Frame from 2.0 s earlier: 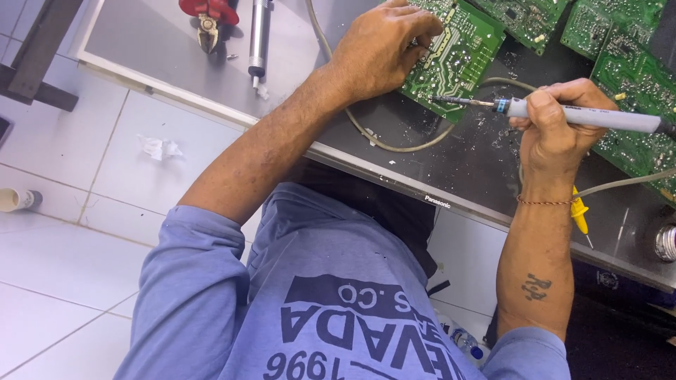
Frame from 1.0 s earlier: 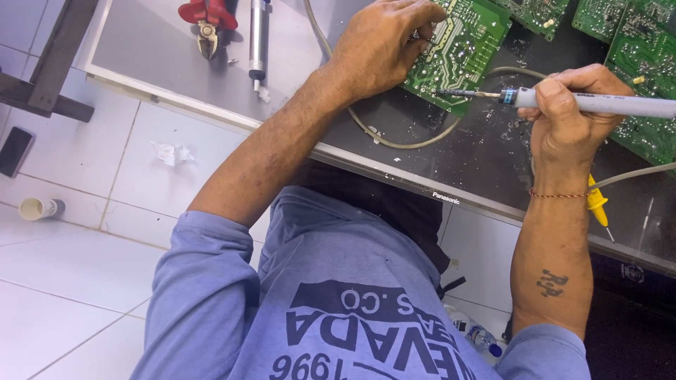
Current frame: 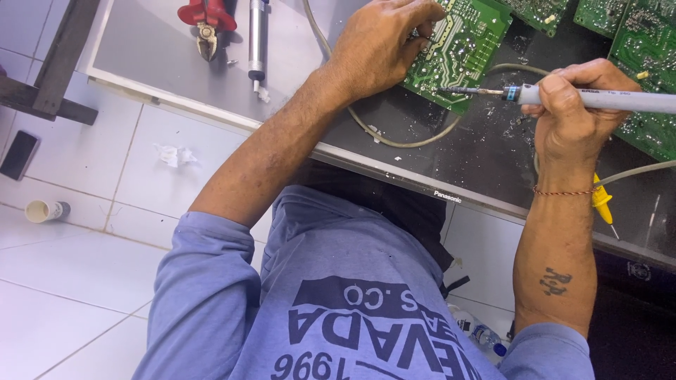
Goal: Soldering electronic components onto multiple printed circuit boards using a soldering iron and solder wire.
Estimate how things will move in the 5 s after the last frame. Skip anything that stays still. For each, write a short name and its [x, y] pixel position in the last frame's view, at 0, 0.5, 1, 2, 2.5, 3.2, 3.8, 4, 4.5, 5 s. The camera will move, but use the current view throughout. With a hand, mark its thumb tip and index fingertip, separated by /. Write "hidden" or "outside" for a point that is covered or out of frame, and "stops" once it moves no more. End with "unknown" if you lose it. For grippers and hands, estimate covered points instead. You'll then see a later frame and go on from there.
right hand: [547, 81]/[552, 92] [544, 80]/[549, 88] [547, 69]/[553, 85] [551, 68]/[560, 86] [553, 69]/[560, 89] [550, 81]/[554, 90] [546, 77]/[552, 87] [548, 77]/[550, 86] [556, 74]/[561, 84] [553, 71]/[556, 81]

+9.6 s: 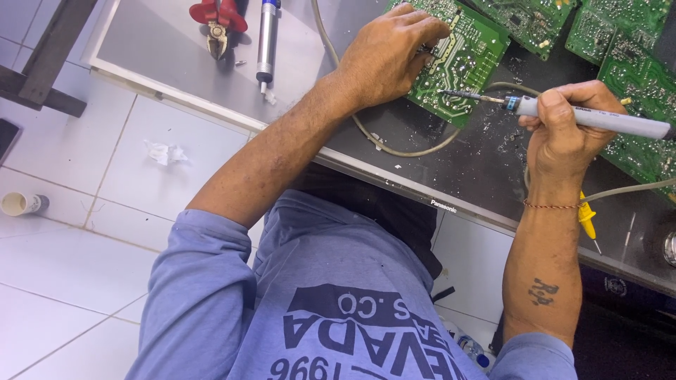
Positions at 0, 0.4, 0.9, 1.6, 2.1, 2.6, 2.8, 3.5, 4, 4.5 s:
right hand: [547, 92]/[547, 102] [547, 92]/[547, 99] [546, 91]/[545, 100] [547, 92]/[547, 101] [546, 93]/[546, 103] [559, 89]/[564, 106] [560, 90]/[566, 106] [543, 94]/[545, 107] stops

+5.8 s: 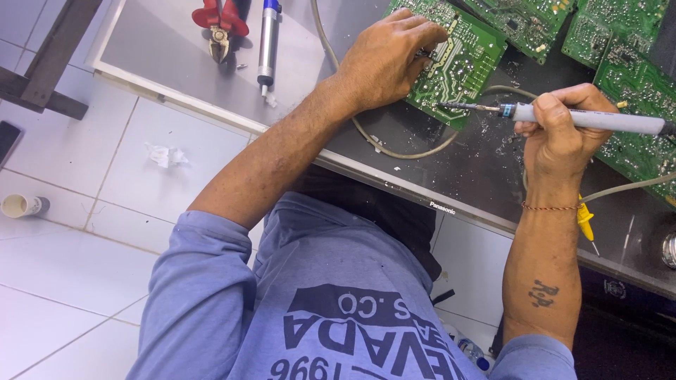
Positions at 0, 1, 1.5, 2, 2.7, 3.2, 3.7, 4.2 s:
grey soldering iron: [552, 116] [554, 117] [556, 118] [532, 126] [544, 123] stops
left hand: [425, 61]/[441, 39] [425, 57]/[443, 38] [424, 57]/[428, 48] unknown
right hand: [541, 97]/[543, 110] [543, 98]/[545, 111] [551, 104]/[560, 113] [526, 112]/[533, 120] [541, 113]/[547, 115] [541, 112]/[550, 114] [545, 108]/[557, 116] [545, 108]/[551, 115]

